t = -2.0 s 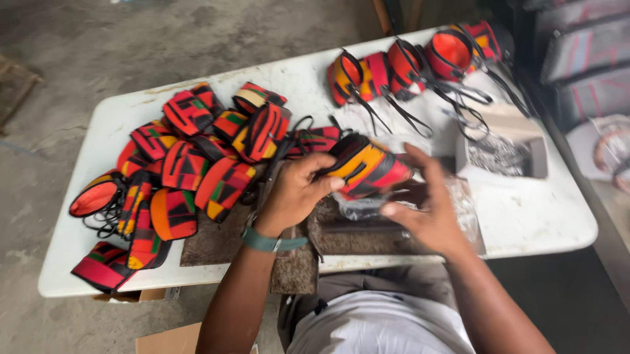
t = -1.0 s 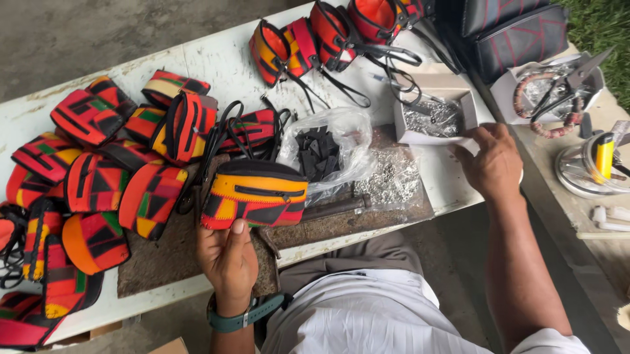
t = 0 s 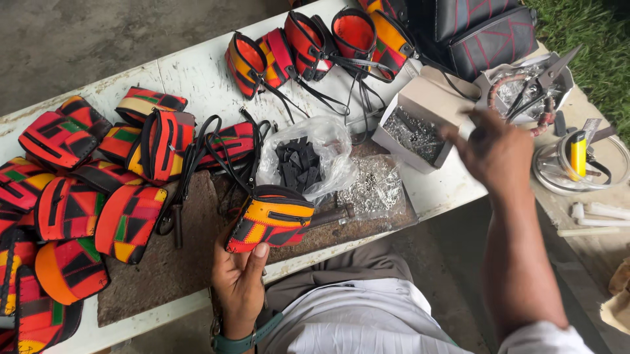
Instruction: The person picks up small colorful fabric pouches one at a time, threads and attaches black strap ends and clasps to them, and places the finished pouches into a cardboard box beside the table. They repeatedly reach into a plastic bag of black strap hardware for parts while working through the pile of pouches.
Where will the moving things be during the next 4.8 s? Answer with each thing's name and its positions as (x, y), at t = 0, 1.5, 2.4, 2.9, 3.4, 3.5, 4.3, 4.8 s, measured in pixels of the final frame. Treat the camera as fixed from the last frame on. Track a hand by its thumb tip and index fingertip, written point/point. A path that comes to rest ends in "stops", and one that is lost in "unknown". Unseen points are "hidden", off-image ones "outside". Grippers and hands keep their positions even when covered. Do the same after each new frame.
patchwork zip pouch with yellow band: (272, 219) (265, 215) (272, 210) (269, 212) (278, 219) (288, 219) (296, 230) (293, 208)
red and black patchwork pouch with wrist strap: (384, 7) outside outside outside (415, 18) stops
left hand: (263, 247)/(245, 221) (258, 239)/(239, 214) (261, 232)/(245, 208) (259, 237)/(242, 211) (264, 242)/(237, 212) (272, 240)/(244, 209) (279, 245)/(270, 223) (294, 204)/(284, 192)
right hand: (441, 135)/(462, 118) (396, 24)/(389, 21) outside outside (425, 75)/(425, 67) (424, 116)/(421, 111) (364, 188)/(369, 181) (375, 185)/(368, 174)

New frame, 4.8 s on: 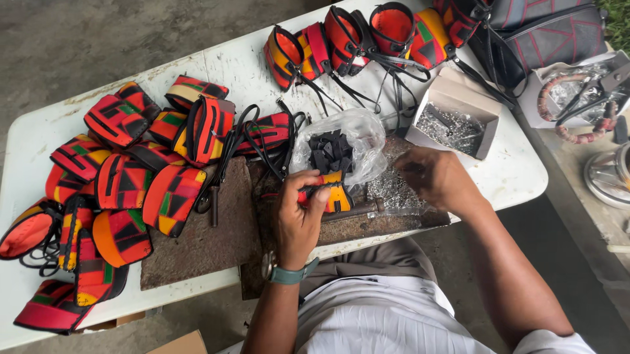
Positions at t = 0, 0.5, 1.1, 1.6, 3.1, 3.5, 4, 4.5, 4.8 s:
patchwork zip pouch with yellow band: (326, 194) (327, 191) (331, 189) (330, 187) (308, 202) (303, 212) (304, 205) stops
left hand: (326, 190)/(318, 178) (329, 185)/(317, 169) (334, 189)/(321, 171) (334, 184)/(321, 167) (314, 203)/(299, 189) (309, 214)/(286, 203) (309, 204)/(294, 193) (304, 207)/(287, 198) (309, 206)/(291, 196)
right hand: (408, 179)/(402, 168) (351, 185)/(353, 175) (353, 182)/(368, 168) (353, 182)/(363, 168) (405, 177)/(405, 171) (411, 172)/(413, 169) (412, 172)/(409, 168) (396, 173)/(401, 168) (412, 183)/(410, 172)

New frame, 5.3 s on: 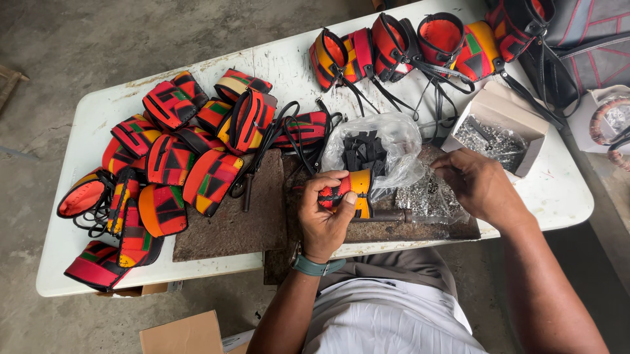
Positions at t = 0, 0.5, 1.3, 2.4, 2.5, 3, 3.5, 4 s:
patchwork zip pouch with yellow band: (348, 194) (354, 194) (358, 200) (275, 227) (266, 228) (262, 235) (248, 218) (248, 218)
left hand: (353, 195)/(338, 183) (359, 195)/(344, 183) (361, 201)/(351, 190) (260, 248)/(253, 218) (219, 227)/(215, 204) (327, 99)/(317, 88) (334, 94)/(330, 97) (313, 110)/(308, 112)
right hand: (439, 176)/(436, 169) (389, 189)/(388, 180) (382, 191)/(388, 184) (323, 245)/(329, 229) (305, 245)/(306, 231) (285, 233)/(280, 225) (340, 220)/(339, 215) (346, 167)/(354, 153)

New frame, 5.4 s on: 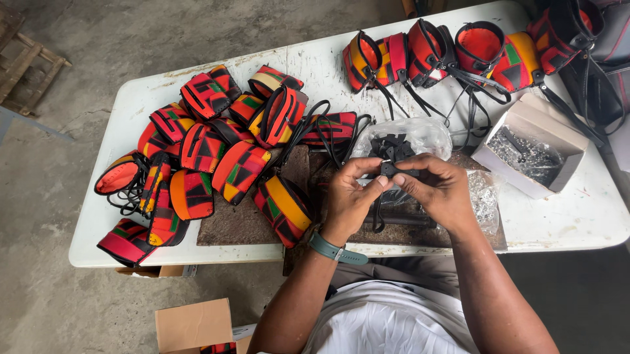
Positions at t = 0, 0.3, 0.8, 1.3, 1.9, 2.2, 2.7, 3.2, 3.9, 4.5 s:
patchwork zip pouch with yellow band: (283, 209) (283, 209) (283, 209) (283, 209) (283, 209) (283, 209) (268, 194) (271, 194) (337, 192) (344, 191)
black wrist strap with metal ring: (379, 205) (377, 208) (388, 204) (396, 218) (394, 200) (387, 204) (394, 233) (399, 239) (393, 271) (393, 282)
small black leather tab: (388, 169) (391, 179) (398, 200) (402, 217) (387, 197) (378, 197) (413, 169) (416, 175) (362, 207) (363, 218)
left hand: (383, 179)/(381, 164) (381, 182)/(382, 173) (388, 210)/(391, 193) (395, 226)/(392, 210) (389, 208)/(391, 190) (387, 203)/(378, 180) (337, 200)/(324, 197) (309, 220)/(305, 220) (331, 207)/(340, 213) (353, 220)/(355, 217)
right hand: (398, 179)/(399, 168) (402, 188)/(405, 179) (407, 212)/(416, 206) (402, 218)/(415, 215) (403, 209)/(406, 196) (394, 220)/(389, 194) (415, 178)/(418, 173) (421, 183)/(422, 179) (370, 216)/(379, 211) (368, 221)/(384, 220)

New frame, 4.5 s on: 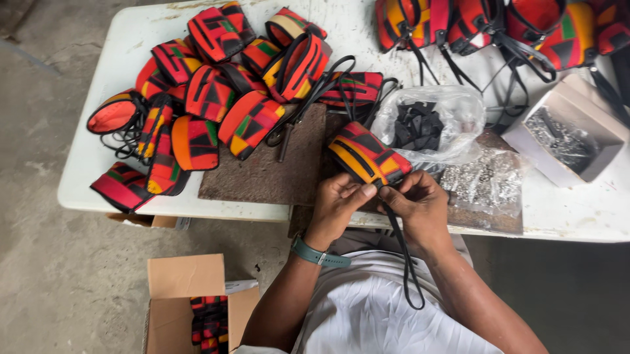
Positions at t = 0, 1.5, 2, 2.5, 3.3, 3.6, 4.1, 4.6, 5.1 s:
patchwork zip pouch with yellow band: (368, 155) (415, 132) (436, 123) (447, 119) (451, 107) (459, 111) (442, 118) (424, 149) (422, 151)
black wrist strap with metal ring: (404, 254) (414, 221) (428, 212) (439, 211) (446, 203) (451, 213) (465, 208) (454, 231) (443, 203)
small black leather tab: (381, 187) (407, 156) (424, 151) (435, 154) (444, 154) (453, 165) (456, 167) (453, 195) (427, 176)
left hand: (371, 188)/(372, 185) (401, 148)/(409, 138) (420, 145)/(429, 133) (433, 147)/(438, 138) (436, 150)/(440, 141) (444, 159)/(452, 146) (452, 167)/(452, 158) (449, 196)/(453, 186) (408, 167)/(412, 157)
right hand: (386, 190)/(402, 191) (557, 137)/(562, 141) (571, 142)/(569, 136) (518, 157)/(520, 146) (462, 167)/(466, 157) (463, 173)/(480, 157) (459, 169)/(497, 152) (455, 193)/(456, 162) (449, 190)/(446, 146)

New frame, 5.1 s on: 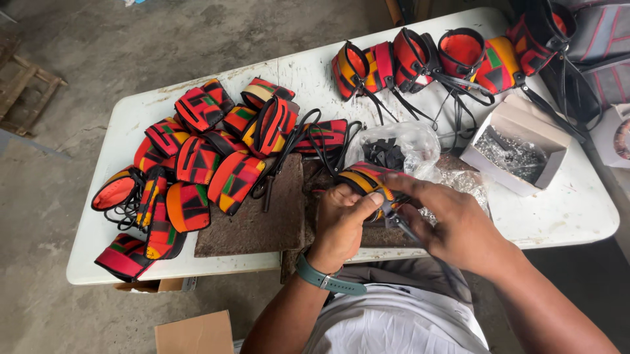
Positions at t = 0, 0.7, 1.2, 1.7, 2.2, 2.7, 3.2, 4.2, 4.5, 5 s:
patchwork zip pouch with yellow band: (372, 187) (380, 192) (377, 195) (379, 197) (385, 192) (391, 188) (398, 182) (396, 174) (393, 180) (408, 210)
black wrist strap with metal ring: (406, 229) (346, 156) (347, 157) (349, 157) (351, 158) (352, 156) (357, 154) (351, 163) (346, 172) (370, 199)
small black leather tab: (387, 206) (373, 173) (374, 183) (372, 186) (370, 180) (376, 176) (385, 175) (397, 179) (403, 183) (426, 209)
left hand: (371, 200)/(374, 190) (364, 193)/(375, 180) (368, 193)/(374, 189) (372, 197)/(374, 194) (372, 190)/(372, 190) (378, 186)/(378, 184) (386, 186)/(385, 182) (398, 193)/(398, 186) (399, 202)/(397, 193) (418, 232)/(416, 224)
right hand: (406, 217)/(392, 179) (384, 164)/(395, 169) (379, 179)/(391, 170) (383, 184)/(390, 176) (512, 151)/(523, 159) (521, 150)/(524, 143) (423, 194)/(429, 189) (410, 193)/(424, 179) (411, 198)/(428, 179) (427, 221)/(432, 189)

